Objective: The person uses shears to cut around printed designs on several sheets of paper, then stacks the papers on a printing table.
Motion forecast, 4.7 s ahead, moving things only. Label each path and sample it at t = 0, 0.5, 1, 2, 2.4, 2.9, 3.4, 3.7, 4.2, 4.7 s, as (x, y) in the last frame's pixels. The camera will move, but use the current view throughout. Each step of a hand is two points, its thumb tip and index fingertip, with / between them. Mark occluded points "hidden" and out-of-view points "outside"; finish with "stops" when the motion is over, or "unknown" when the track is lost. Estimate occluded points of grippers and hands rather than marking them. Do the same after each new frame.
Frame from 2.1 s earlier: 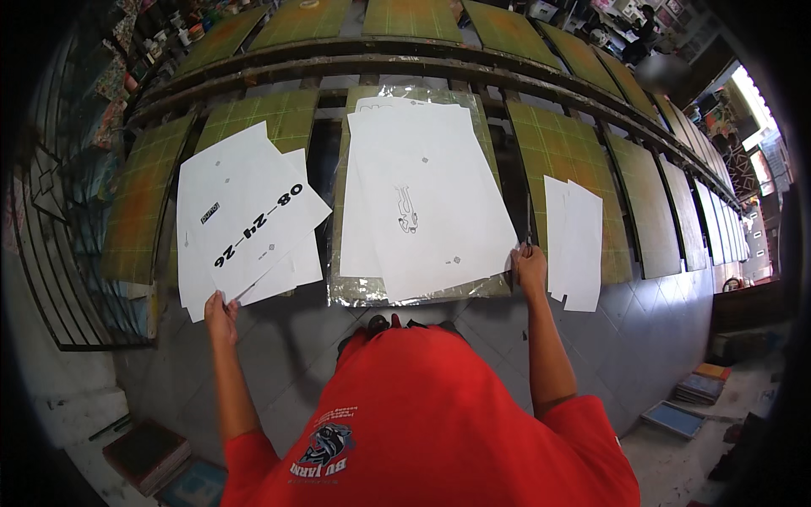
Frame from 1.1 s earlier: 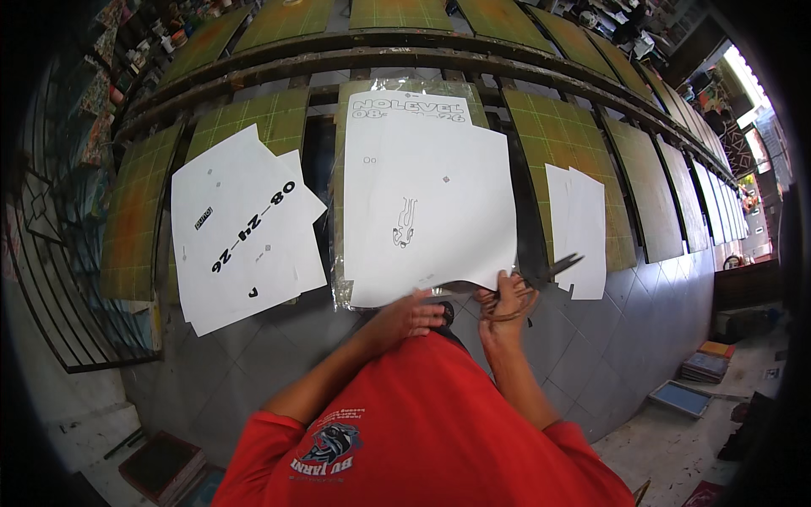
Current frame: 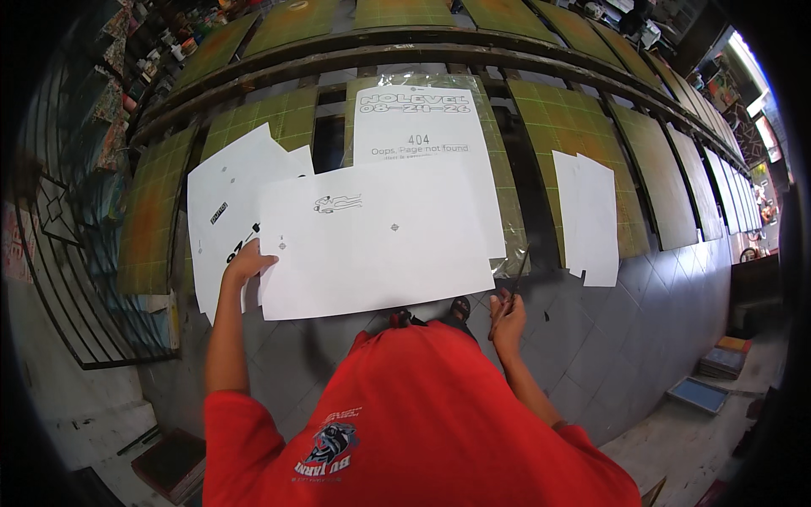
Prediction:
large metal shears: (511, 294) (518, 271) (532, 219) (455, 271) (454, 269) (454, 269) (450, 271) (454, 262) (455, 258) (455, 250)
paper sheet with figure drawing: (378, 237) (384, 216) (395, 199) (401, 192) (400, 197) (402, 197) (399, 198) (408, 205) stops
left hand: (275, 260)/(271, 245) (285, 222)/(271, 205) (417, 247)/(435, 258) (436, 237)/(434, 241) (437, 242)/(436, 246) (437, 243)/(436, 246) (435, 242)/(433, 245) (441, 248)/(442, 259) (442, 251)/(443, 265) (443, 254)/(441, 269)
right hand: (493, 297)/(500, 301) (494, 274)/(502, 282) (505, 221)/(515, 226) (450, 274)/(447, 299) (449, 268)/(445, 296) (450, 272)/(445, 299) (446, 272)/(445, 300) (450, 264)/(446, 294) (452, 254)/(442, 279) (454, 243)/(442, 270)

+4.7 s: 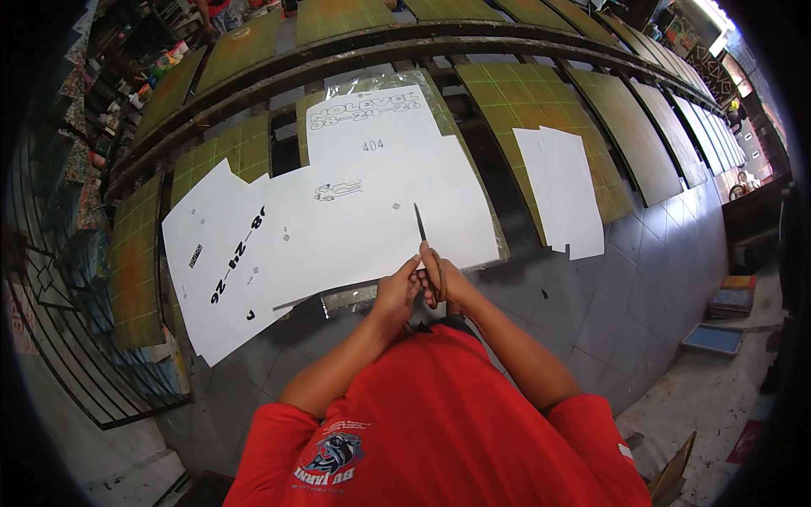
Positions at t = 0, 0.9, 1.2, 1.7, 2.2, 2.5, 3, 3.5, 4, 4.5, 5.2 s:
large metal shears: (427, 250) (426, 227) (429, 216) (430, 196) (428, 180) (427, 170) (514, 192) (509, 202) (598, 166) (593, 175) (495, 235)
paper sheet with figure drawing: (378, 218) (367, 226) (354, 231) (353, 229) (346, 229) (346, 227) (285, 242) (236, 261) stops
paper sheet printed NOLEVEL 404: (370, 124) (370, 124) (370, 124) (370, 124) (370, 124) (370, 124) (370, 124) (370, 124) (370, 124) (382, 172) (401, 159)
blank paper offcut: hidden hidden hidden hidden (462, 214) (462, 214) (458, 218) (466, 216) (557, 179) (560, 186) (570, 179)
left hand: (415, 256)/(416, 272) (416, 269)/(415, 271) (416, 276)/(415, 277) (418, 278)/(415, 278) (418, 279)/(414, 280) (414, 280)/(410, 282) (303, 322)/(302, 317) (222, 352)/(225, 355) (230, 334)/(216, 334) (346, 254)/(316, 252) (374, 231)/(372, 226)
right hand: (424, 243)/(419, 272) (426, 219)/(419, 251) (428, 205)/(417, 242) (428, 188)/(421, 222) (425, 172)/(419, 200) (423, 159)/(419, 189) (494, 211)/(515, 219) (495, 218)/(510, 222) (590, 187)/(599, 189) (593, 191)/(596, 193) (483, 244)/(481, 248)

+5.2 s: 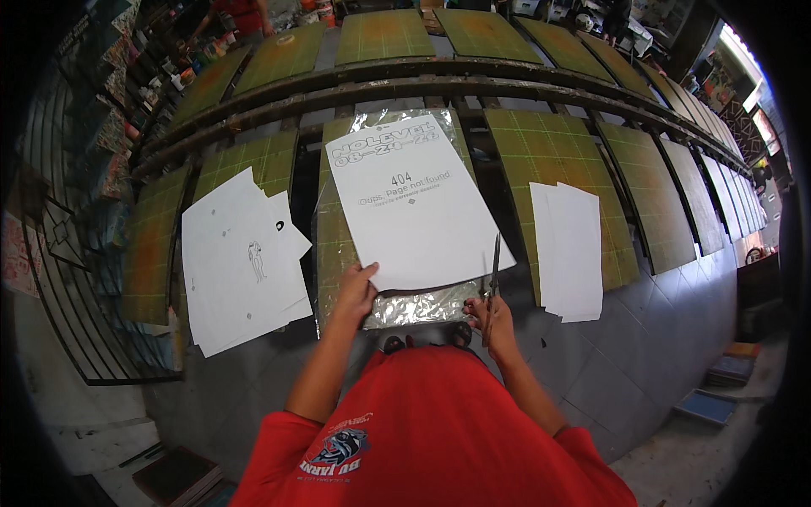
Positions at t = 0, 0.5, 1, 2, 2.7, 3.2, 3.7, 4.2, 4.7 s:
large metal shears: (492, 289) (528, 263) (536, 198) (456, 285) (455, 280) (452, 285) (454, 281) (454, 271) (449, 262)
paper sheet printed NOLEVEL 404: (413, 203) (427, 225) (425, 230) (412, 218) (408, 220) (407, 222) (413, 233) stops
left hand: (378, 265)/(377, 260) (442, 300)/(443, 290) (404, 280)/(416, 278) (423, 265)/(419, 266) (413, 268)/(410, 271) (412, 270)/(411, 273) (416, 279)/(415, 278) (419, 284)/(418, 284) (419, 288)/(416, 283)
right hand: (477, 297)/(476, 299) (501, 277)/(502, 277) (525, 213)/(534, 219) (456, 290)/(457, 319) (454, 285)/(455, 312) (455, 287)/(454, 319) (455, 279)/(454, 314) (454, 270)/(452, 306) (450, 259)/(445, 293)

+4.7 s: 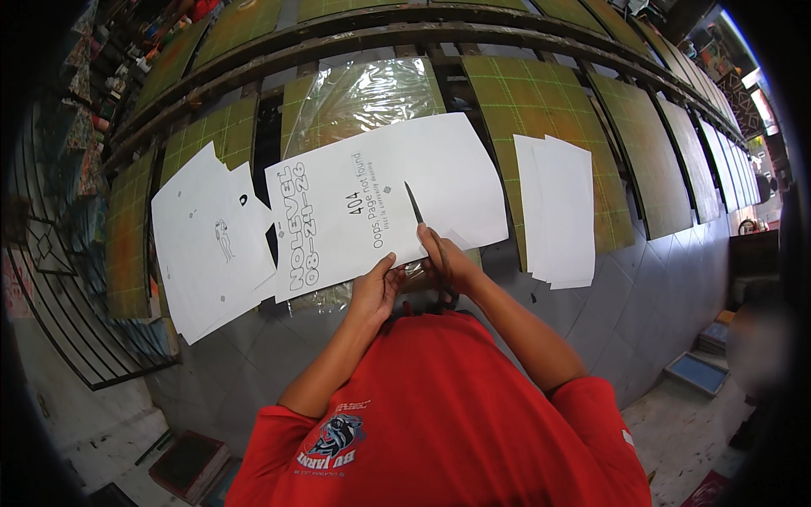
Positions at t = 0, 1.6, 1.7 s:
large metal shears: (423, 227) (421, 196) (421, 195)
paper sheet printed NOLEVEL 404: (388, 196) (374, 218) (374, 218)
left hand: (391, 256)/(389, 250) (396, 275)/(397, 271) (396, 274)/(397, 271)
right hand: (423, 224)/(421, 260) (420, 188)/(406, 205) (420, 188)/(407, 206)

